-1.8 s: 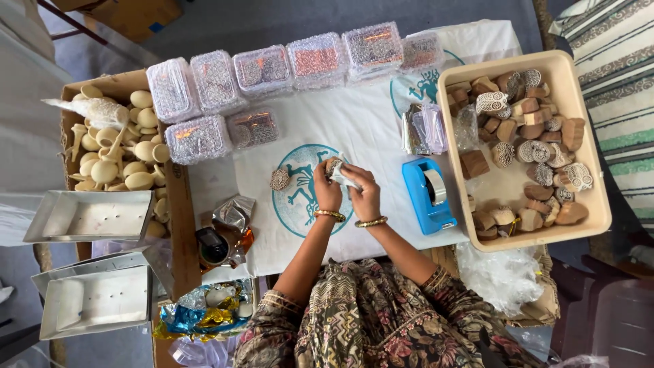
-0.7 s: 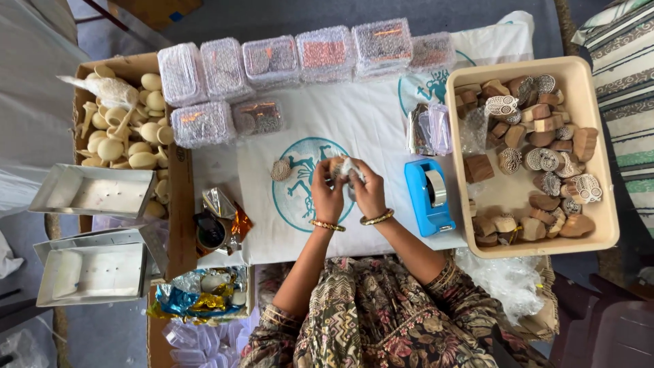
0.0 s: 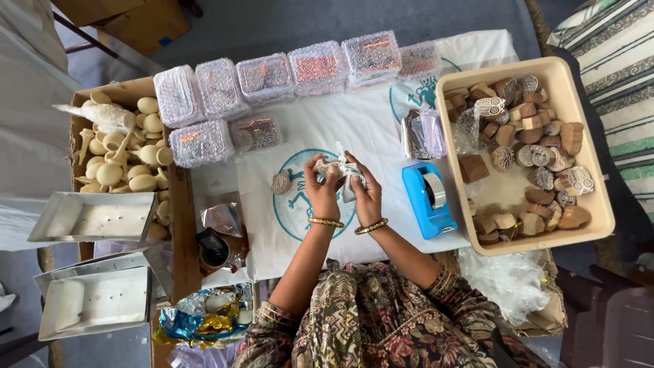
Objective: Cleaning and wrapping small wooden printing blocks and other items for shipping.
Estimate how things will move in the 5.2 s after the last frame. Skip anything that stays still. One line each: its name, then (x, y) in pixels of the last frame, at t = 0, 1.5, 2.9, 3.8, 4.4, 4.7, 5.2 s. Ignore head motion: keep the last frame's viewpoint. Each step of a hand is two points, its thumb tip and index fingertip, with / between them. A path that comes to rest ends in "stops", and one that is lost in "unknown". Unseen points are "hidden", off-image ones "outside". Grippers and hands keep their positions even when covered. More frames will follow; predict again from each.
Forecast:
round carved wooden block with pale face: (328, 171) (340, 185) (332, 185) (335, 186) (342, 186) (315, 175) (341, 190)
small white cloth: (346, 174) (347, 168) (345, 179) (345, 176) (349, 170) (336, 189) (354, 170)
left hand: (338, 169)/(326, 156) (348, 187)/(340, 170) (337, 186)/(328, 173) (342, 193)/(327, 168) (341, 190)/(334, 193) (320, 178)/(306, 163) (346, 190)/(339, 180)
right hand: (351, 175)/(348, 157) (351, 173)/(346, 160) (350, 190)/(344, 177) (348, 184)/(340, 167) (352, 176)/(349, 160) (341, 194)/(337, 172) (357, 170)/(348, 161)

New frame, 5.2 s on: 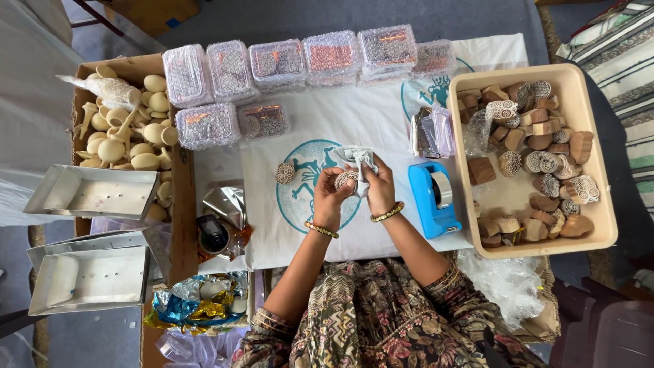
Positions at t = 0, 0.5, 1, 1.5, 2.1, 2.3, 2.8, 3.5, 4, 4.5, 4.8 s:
round carved wooden block with pale face: (345, 182) (334, 177) (324, 173) (314, 169) (330, 186) (338, 189) (348, 185) (326, 155) (328, 167) stops
round carved wooden block: (286, 173) (286, 173) (286, 173) (286, 173) (286, 173) (286, 173) (279, 162) (299, 174) (312, 176) (317, 167) (317, 168)
small white cloth: (358, 164) (342, 171) (339, 169) (358, 170) (377, 172) stops
left hand: (351, 181)/(343, 171) (332, 177)/(340, 168) (334, 181)/(337, 176) (298, 170)/(302, 160) (331, 185)/(326, 178) (332, 186)/(331, 180) (302, 175)/(299, 157) (301, 188)/(303, 166) (319, 186)/(310, 160) (320, 178)/(316, 151) (319, 181)/(310, 151)
right hand: (362, 162)/(354, 152) (354, 172)/(346, 151) (344, 172)/(331, 153) (336, 202)/(324, 188) (339, 200)/(337, 168) (335, 197)/(333, 170) (345, 195)/(342, 168) (319, 179)/(298, 163) (332, 176)/(319, 154) (328, 177)/(327, 149) (330, 182)/(330, 153)

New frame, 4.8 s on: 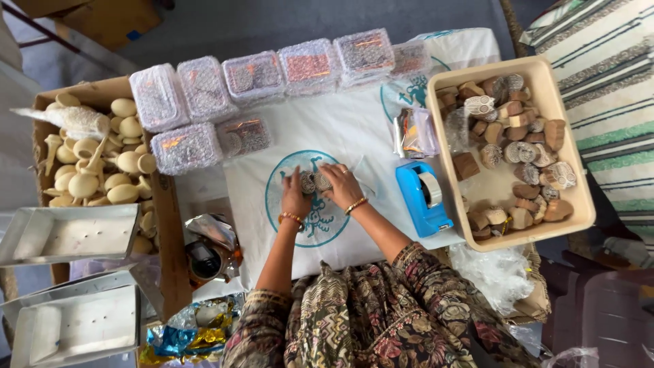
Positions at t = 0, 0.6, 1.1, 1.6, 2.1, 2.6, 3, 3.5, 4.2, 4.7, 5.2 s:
small white cloth: (365, 177) (370, 175) (344, 213) (371, 164) stops
clear bubble wrap piece: (457, 129) (457, 129) (457, 129) (457, 129) (457, 129) (457, 129) (457, 129) (457, 129) (469, 143) (415, 193) (367, 201)
square brown wooden block: (465, 166) (465, 166) (465, 166) (465, 166) (465, 166) (465, 166) (465, 166) (465, 169) (485, 169) (453, 197) (477, 177)
left hand: (311, 195)/(299, 166) (317, 223)/(314, 204) (313, 258)/(282, 236) (310, 256)/(281, 238) (345, 233)/(338, 208) (353, 223)/(353, 200) (344, 227)/(345, 208) (334, 236)/(333, 216) (343, 237)/(342, 218) (411, 219)/(402, 193) (367, 209)/(362, 207)
right hand: (323, 195)/(320, 167) (358, 195)/(356, 171) (349, 222)/(332, 221) (370, 178)/(375, 158) (380, 220)/(370, 211) (475, 230)/(469, 224) (530, 211)/(527, 204) (460, 178)/(468, 157) (477, 177)/(495, 160) (446, 219)/(458, 178) (471, 185)/(490, 162)

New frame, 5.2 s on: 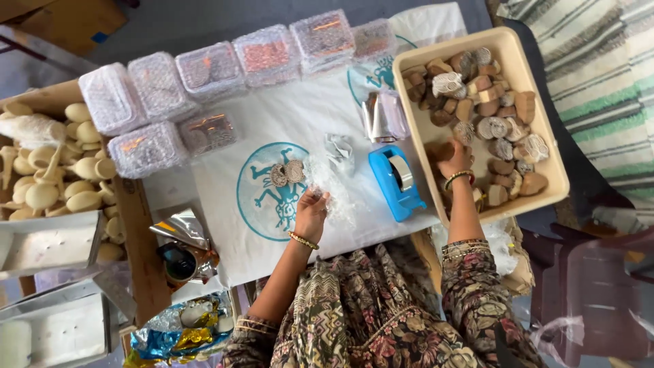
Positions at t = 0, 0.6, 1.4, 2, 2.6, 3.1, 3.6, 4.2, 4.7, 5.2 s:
clear bubble wrap piece: (329, 186) (302, 174) (277, 187) (284, 196) (278, 191) (277, 193) (281, 190) (286, 197) (278, 191) (278, 200)
square brown wooden block: (440, 152) (422, 148) stops
left hand: (327, 194)/(321, 192) (297, 187)/(299, 174) (244, 189)/(247, 197) (229, 211)/(216, 205) (309, 221)/(307, 197) (308, 225)/(302, 199) (312, 229)/(298, 201) (301, 219)/(277, 196) (298, 223)/(283, 200) (282, 222)/(277, 213)
right hand: (436, 160)/(452, 135) (323, 187)/(326, 173) (306, 205)/(302, 174) (316, 176)/(317, 175) (305, 167)/(304, 163) (310, 177)/(311, 170) (309, 190)/(305, 163) (326, 170)/(326, 164) (293, 168)/(278, 158) (309, 194)/(301, 181)

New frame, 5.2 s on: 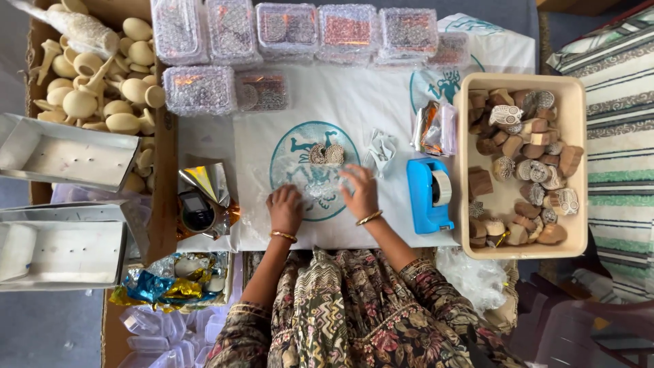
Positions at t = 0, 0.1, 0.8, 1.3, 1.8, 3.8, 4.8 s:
small white cloth: (381, 149) (382, 145) (396, 163) (392, 158) (410, 174) stops
clear bubble wrap piece: (305, 182) (307, 181) (349, 182) (375, 182) (406, 183) stops
left hand: (300, 205)/(298, 194) (293, 200)/(292, 190) (401, 197)/(401, 174) (334, 228)/(337, 217) (270, 234)/(270, 225) unknown
right hand: (341, 189)/(340, 174) (359, 174)/(363, 155) (397, 174)/(397, 164) (389, 176)/(381, 160) (383, 183)/(375, 167) (396, 203)/(398, 187) (391, 204)/(393, 189)

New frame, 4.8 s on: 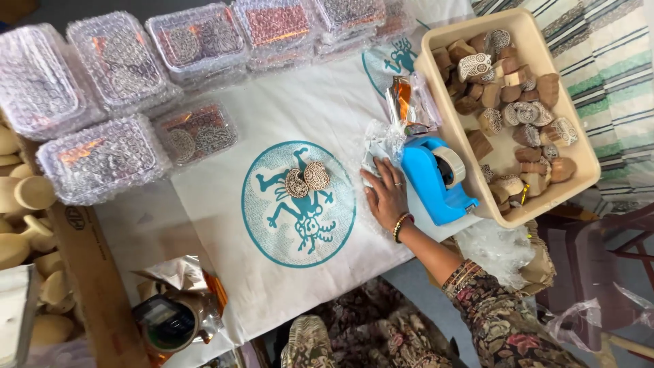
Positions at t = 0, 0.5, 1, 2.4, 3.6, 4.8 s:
round carved wooden block with pale face: (317, 176) (317, 176) (317, 176) (317, 176) (317, 176) (314, 107)
round carved wooden block: (296, 183) (296, 183) (296, 183) (296, 183) (296, 183) (291, 114)
small white cloth: (379, 143) (379, 143) (379, 143) (379, 143) (331, 148) (369, 139)
small clear plastic box: hidden hidden hidden (241, 180) (259, 197) (263, 203)
right hand: (367, 189)/(362, 172) (364, 187)/(359, 170) (363, 191)/(358, 174) (277, 201)/(268, 193) (333, 178)/(329, 158) (363, 162)/(357, 151)

